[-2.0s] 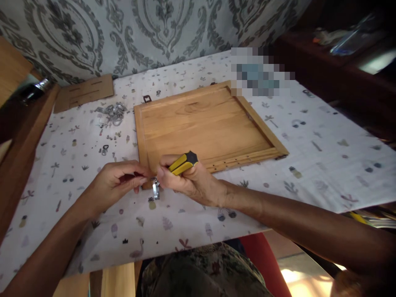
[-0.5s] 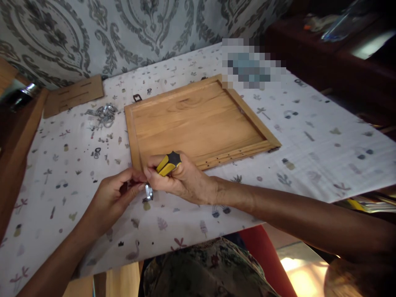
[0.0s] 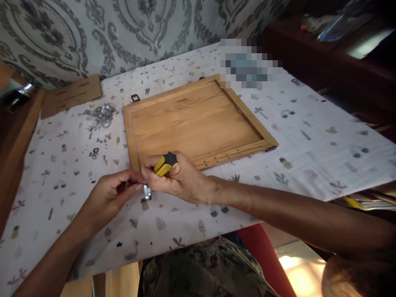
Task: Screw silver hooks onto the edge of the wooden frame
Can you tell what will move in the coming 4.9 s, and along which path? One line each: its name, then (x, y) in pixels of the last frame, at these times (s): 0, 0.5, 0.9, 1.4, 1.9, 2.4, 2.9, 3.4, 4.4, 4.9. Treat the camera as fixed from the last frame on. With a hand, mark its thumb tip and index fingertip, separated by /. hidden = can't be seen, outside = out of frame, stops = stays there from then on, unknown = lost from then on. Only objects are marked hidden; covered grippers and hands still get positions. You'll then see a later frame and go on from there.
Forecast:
yellow and black screwdriver: (164, 165) (164, 165) (164, 165) (163, 165) (163, 165) (164, 165) (163, 166) (164, 166) (165, 164) (158, 157)
left hand: (144, 184)/(147, 185) (144, 184)/(146, 186) (142, 182)/(145, 184) (139, 185)/(148, 186) (141, 185)/(150, 187) (138, 188)/(149, 188) (138, 187)/(150, 183) (137, 186)/(144, 181) (140, 191)/(147, 184) (138, 190)/(143, 187)
right hand: (133, 180)/(160, 182) (136, 177)/(159, 182) (135, 178)/(159, 183) (135, 178)/(159, 183) (135, 178)/(158, 183) (136, 178)/(158, 183) (135, 179)/(160, 184) (134, 178)/(159, 185) (133, 177)/(158, 184) (121, 164)/(144, 185)

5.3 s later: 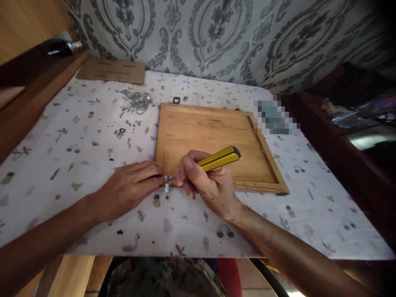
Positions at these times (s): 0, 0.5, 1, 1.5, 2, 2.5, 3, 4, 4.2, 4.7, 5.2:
yellow and black screwdriver: (212, 162) (206, 162) (207, 163) (201, 149) (199, 149) (200, 149) (211, 156) (198, 151) (192, 148) (203, 149) (198, 150)
right hand: (179, 157)/(183, 185) (173, 159)/(181, 184) (173, 162)/(185, 184) (188, 162)/(183, 159) (185, 160)/(181, 142) (180, 171)/(194, 154) (197, 177)/(205, 158) (183, 153)/(189, 137) (170, 156)/(186, 133) (182, 161)/(197, 148) (185, 157)/(186, 146)

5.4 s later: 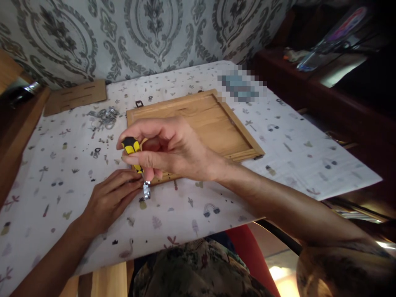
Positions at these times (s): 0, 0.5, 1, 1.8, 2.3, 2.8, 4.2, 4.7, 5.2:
yellow and black screwdriver: (134, 153) (144, 151) (143, 152) (145, 152) (142, 159) (140, 161) (139, 155) (131, 162) (128, 145)
right hand: (117, 165)/(126, 154) (130, 156)/(130, 149) (131, 160)/(133, 150) (133, 158)/(132, 146) (125, 175)/(137, 161) (127, 178)/(131, 171) (121, 178)/(138, 155) (113, 179)/(141, 162) (99, 148)/(119, 139)

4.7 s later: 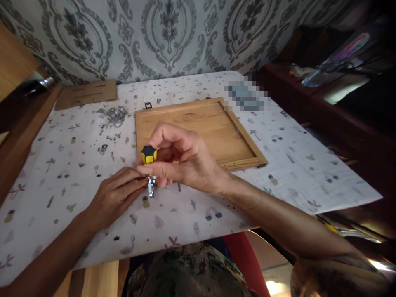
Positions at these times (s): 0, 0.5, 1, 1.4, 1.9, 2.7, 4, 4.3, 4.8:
yellow and black screwdriver: (149, 158) (144, 143) (164, 145) (180, 153) (172, 152) (168, 155) (179, 157) (172, 165) (168, 158)
left hand: (145, 186)/(154, 182) (145, 187)/(152, 183) (144, 186)/(152, 183) (144, 187)/(150, 183) (143, 186)/(151, 183) (145, 187)/(152, 183) (144, 188)/(151, 183) (145, 188)/(150, 184) (153, 202)/(151, 185)
right hand: (134, 173)/(156, 160) (120, 143)/(135, 137) (149, 137)/(166, 137) (176, 139)/(183, 143) (165, 139)/(174, 145) (160, 143)/(170, 148) (173, 151)/(181, 151) (160, 169)/(165, 166) (145, 161)/(169, 156)

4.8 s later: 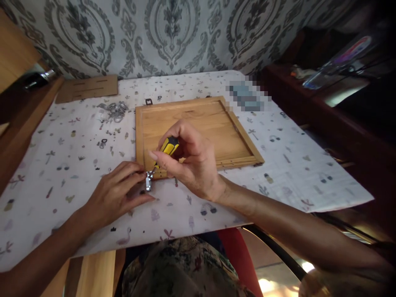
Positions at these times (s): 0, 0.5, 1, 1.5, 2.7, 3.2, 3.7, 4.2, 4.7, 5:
yellow and black screwdriver: (166, 151) (163, 150) (149, 149) (148, 147) (148, 145) (148, 145) (160, 134) (159, 137) (152, 142) (147, 144)
right hand: (143, 153)/(166, 149) (141, 155)/(161, 149) (130, 157)/(154, 147) (124, 157)/(149, 143) (131, 155)/(143, 140) (132, 155)/(142, 145) (148, 127)/(158, 125) (148, 131)/(158, 129) (138, 147)/(147, 137) (129, 155)/(145, 141)

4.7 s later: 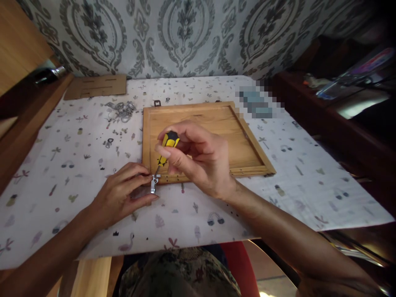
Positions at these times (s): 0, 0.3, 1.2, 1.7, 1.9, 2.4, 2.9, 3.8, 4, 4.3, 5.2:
yellow and black screwdriver: (167, 148) (162, 150) (166, 147) (164, 147) (159, 152) (156, 149) (155, 149) (158, 148) (161, 149) (172, 145) (164, 154)
right hand: (154, 153)/(161, 142) (143, 161)/(159, 146) (155, 140)/(155, 140) (155, 142)/(154, 140) (142, 154)/(156, 148) (142, 150)/(148, 141) (140, 153)/(148, 139) (143, 153)/(146, 143) (139, 158)/(158, 142) (159, 135)/(170, 134) (145, 160)/(157, 148)

